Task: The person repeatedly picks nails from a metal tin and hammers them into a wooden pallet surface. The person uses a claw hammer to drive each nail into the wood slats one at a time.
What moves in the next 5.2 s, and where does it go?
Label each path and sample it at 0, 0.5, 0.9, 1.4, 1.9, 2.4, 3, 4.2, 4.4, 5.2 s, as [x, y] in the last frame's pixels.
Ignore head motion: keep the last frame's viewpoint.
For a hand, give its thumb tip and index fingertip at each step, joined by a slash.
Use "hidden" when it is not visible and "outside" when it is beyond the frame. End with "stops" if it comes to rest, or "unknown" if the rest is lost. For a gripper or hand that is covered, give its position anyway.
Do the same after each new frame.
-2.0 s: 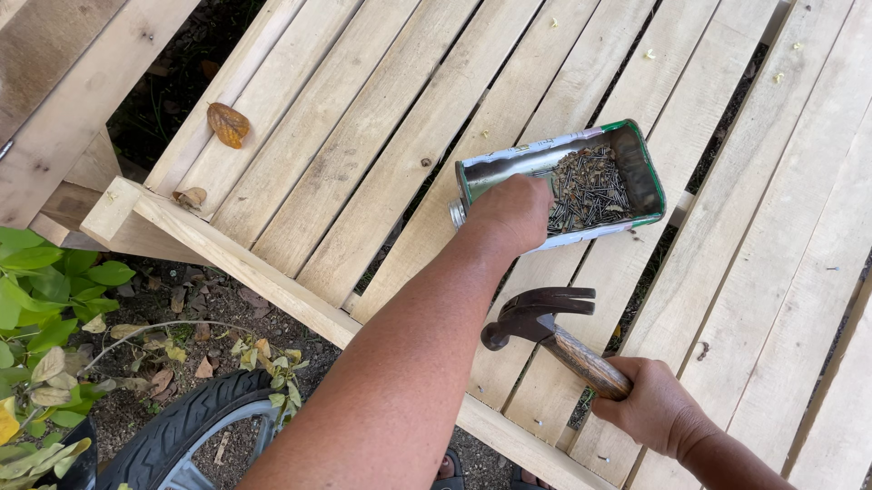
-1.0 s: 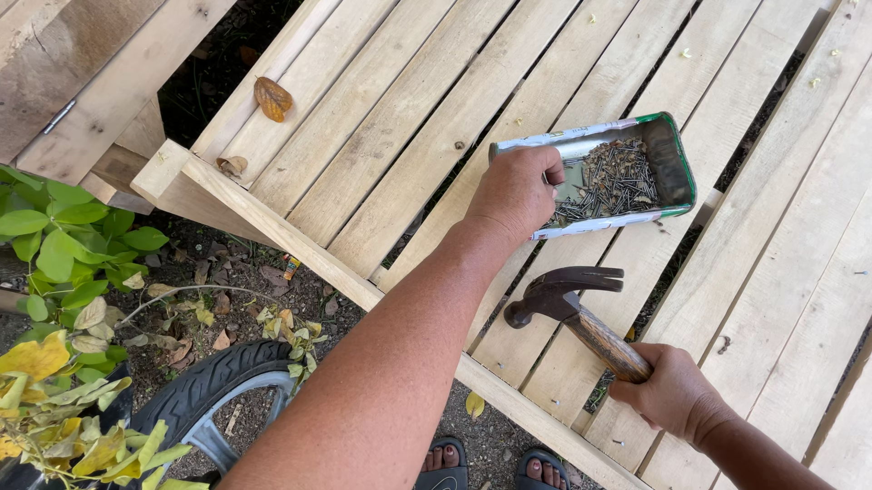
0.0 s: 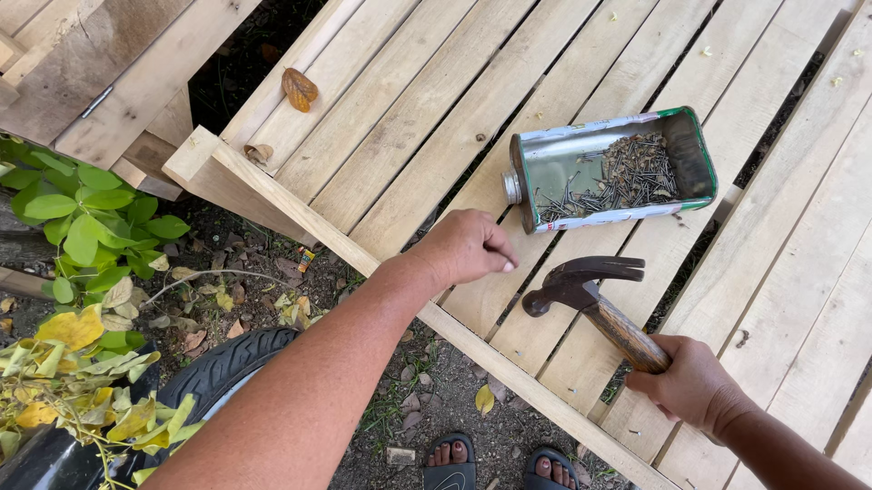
claw hammer with wooden handle: [599, 312] [612, 313] [615, 314] [616, 320] [598, 338] [552, 333] [584, 316] [548, 309] [571, 296] [578, 293]
small steel nail: [507, 265] [479, 291] [480, 303] [484, 317] [484, 317] [482, 316] [481, 315] hidden hidden hidden
left hand: [509, 271]/[510, 264] [482, 295]/[483, 291] [479, 309]/[484, 310] [474, 327]/[483, 323] [473, 326]/[483, 319] [471, 324]/[481, 314] [463, 283]/[477, 286] [460, 280]/[467, 284] [458, 277]/[463, 282] [466, 275]/[469, 276]
right hand: [623, 377]/[633, 360] [635, 379]/[646, 368] [638, 382]/[646, 366] [637, 384]/[649, 368] [624, 400]/[638, 397] [583, 391]/[594, 380] [599, 383]/[608, 356] [584, 392]/[592, 390] [583, 380]/[600, 378] [621, 355]/[622, 338]

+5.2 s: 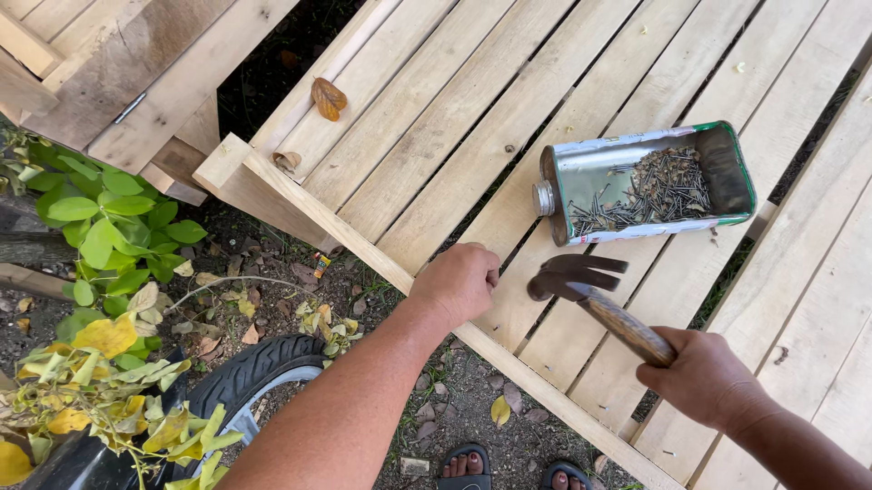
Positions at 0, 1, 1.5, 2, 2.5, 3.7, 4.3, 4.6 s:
claw hammer with wooden handle: [597, 305] [585, 334] [590, 339] [592, 331] [597, 317] [559, 297] stops
cut-open metal tin of nails: [649, 185] [646, 192] [644, 160] stops
left hand: [485, 285]/[489, 286] [590, 187]/[578, 176] [613, 217]/[637, 205] [611, 211]/[621, 211] [597, 179]/[599, 179] [447, 271]/[454, 269] [453, 279]/[464, 282] [453, 279]/[465, 283]
right hand: [642, 370]/[642, 352] [624, 387]/[621, 379] [625, 388]/[628, 382] [626, 384]/[625, 376] [633, 373]/[634, 360] [587, 366]/[592, 347] [592, 369]/[601, 347] [592, 369]/[601, 350]

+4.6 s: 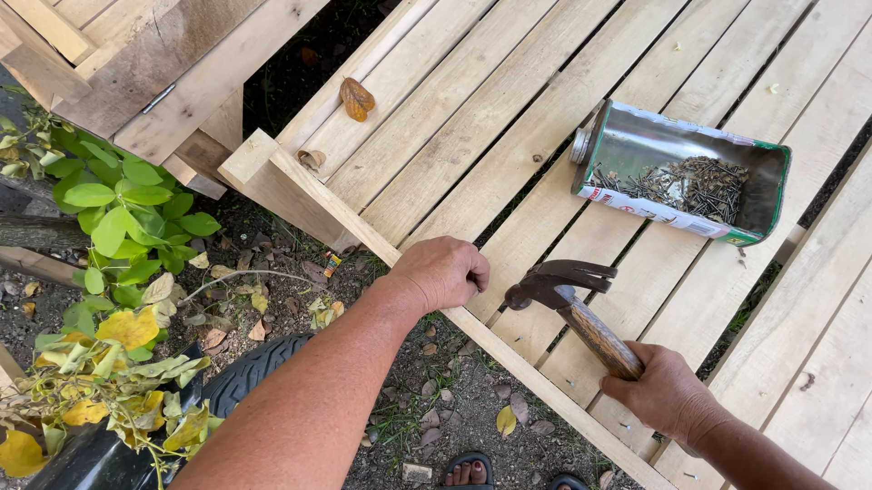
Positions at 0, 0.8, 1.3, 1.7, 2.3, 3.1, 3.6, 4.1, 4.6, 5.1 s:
claw hammer with wooden handle: [575, 312] [573, 316] [557, 310] [582, 307] [582, 319] [604, 338] [592, 345] [631, 318] [611, 337] [562, 319]
left hand: [467, 287]/[478, 290] [469, 297]/[479, 294] [473, 302]/[480, 293] [466, 268]/[477, 268] [469, 301]/[478, 301] [479, 310]/[492, 307] [471, 311]/[484, 304] [467, 261]/[476, 267] stops
right hand: [602, 384]/[611, 365] [592, 386]/[608, 363] [578, 385]/[587, 364] [593, 382]/[613, 385] [602, 386]/[613, 375] [622, 399]/[632, 381] [597, 393]/[603, 368] [611, 385]/[637, 375] [594, 384]/[612, 375] [605, 389]/[607, 375]

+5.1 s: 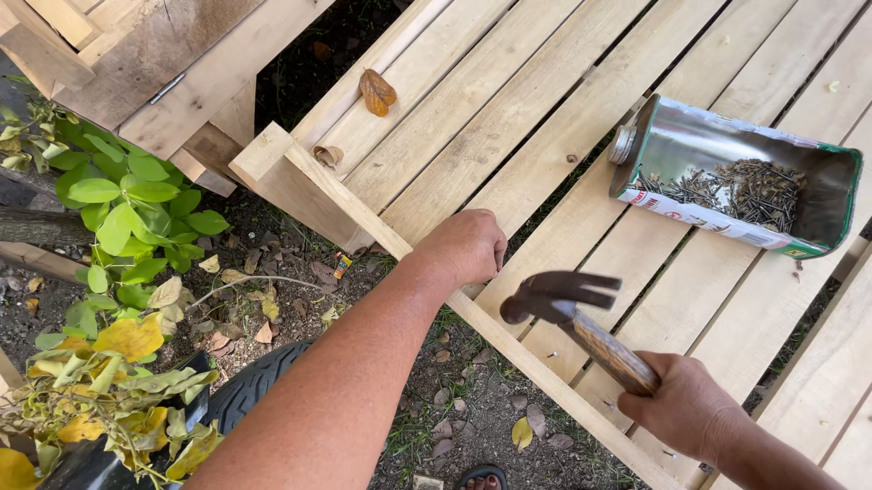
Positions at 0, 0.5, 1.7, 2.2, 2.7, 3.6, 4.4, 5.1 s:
claw hammer with wooden handle: [583, 328] [563, 321] [587, 331] [573, 328] [581, 357] [557, 229] [582, 232] [584, 252]
cut-open metal tin of nails: [734, 176] [734, 176] [734, 176] [734, 176] [717, 185] [736, 181] stops
left hand: [485, 265]/[491, 272] [488, 271]/[494, 272] [486, 273]/[490, 277] [535, 221]/[527, 226] [639, 171]/[635, 176] [652, 201]/[654, 195] [719, 185]/[727, 173] [763, 245]/[721, 209]
right hand: [629, 405]/[631, 389] [603, 387]/[608, 370] [626, 381]/[622, 371] [613, 380]/[612, 373] [585, 376]/[574, 356] [600, 292]/[607, 289] [613, 313]/[618, 264] [608, 304]/[620, 294]

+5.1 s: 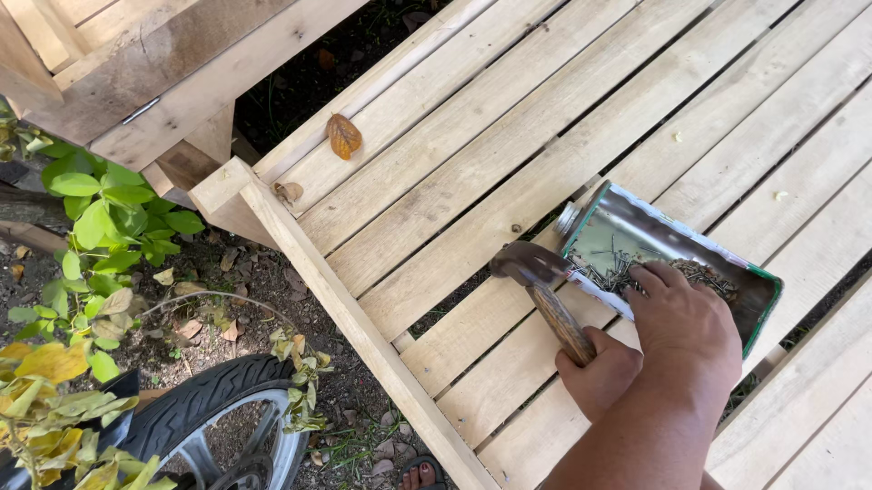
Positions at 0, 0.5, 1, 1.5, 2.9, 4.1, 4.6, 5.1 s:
claw hammer with wooden handle: [545, 299] [524, 300] [545, 294] [559, 287] [499, 323] [492, 320] [486, 320] [492, 314]
left hand: [708, 326]/[676, 283] [677, 306]/[675, 305] [673, 275]/[668, 250] [733, 294]/[744, 291] [415, 292]/[422, 297] [417, 296]/[408, 297] [420, 298]/[409, 298] [406, 269]/[404, 271]
right hand: [559, 355]/[574, 346] [542, 364]/[559, 348] [557, 365]/[576, 351] [570, 354]/[588, 341] [508, 391]/[531, 392] [496, 385]/[517, 383] [505, 388]/[524, 377] [491, 370]/[509, 369]

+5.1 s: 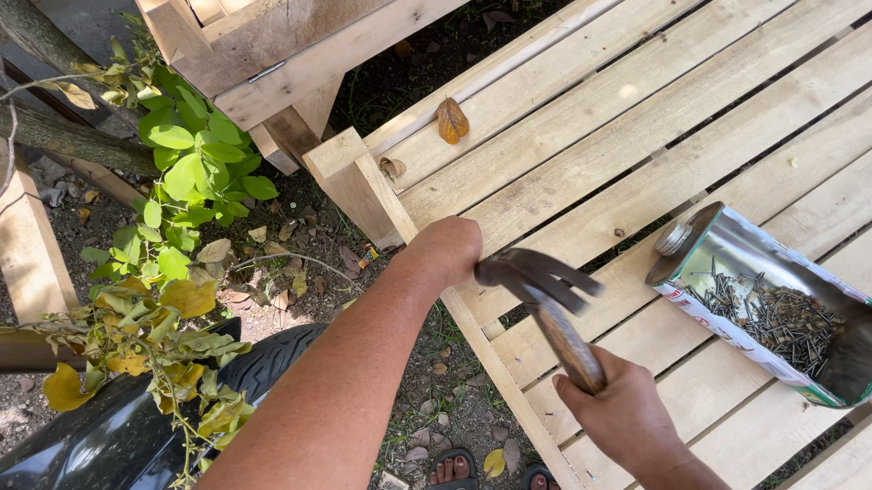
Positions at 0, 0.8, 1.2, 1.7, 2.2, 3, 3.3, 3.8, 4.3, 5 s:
claw hammer with wooden handle: [553, 320] [571, 317] [550, 326] [531, 319] [558, 316] [517, 320] [509, 323] [520, 320] [527, 319] [556, 299]
left hand: [466, 264]/[463, 265] [468, 265]/[464, 260] [465, 264]/[462, 257] [461, 261]/[463, 258] [471, 242]/[477, 243] [686, 312]/[668, 292] [694, 321]/[685, 318] [703, 322]/[711, 310] [716, 303]/[728, 300] [717, 252]/[717, 247]
right hand: [549, 375]/[565, 377] [556, 385]/[572, 383] [551, 386]/[565, 384] [555, 391]/[563, 384] [578, 389]/[583, 375] [536, 384]/[531, 381] [532, 388]/[526, 384] [533, 382]/[529, 379] [542, 388]/[536, 387] [557, 381]/[571, 399]

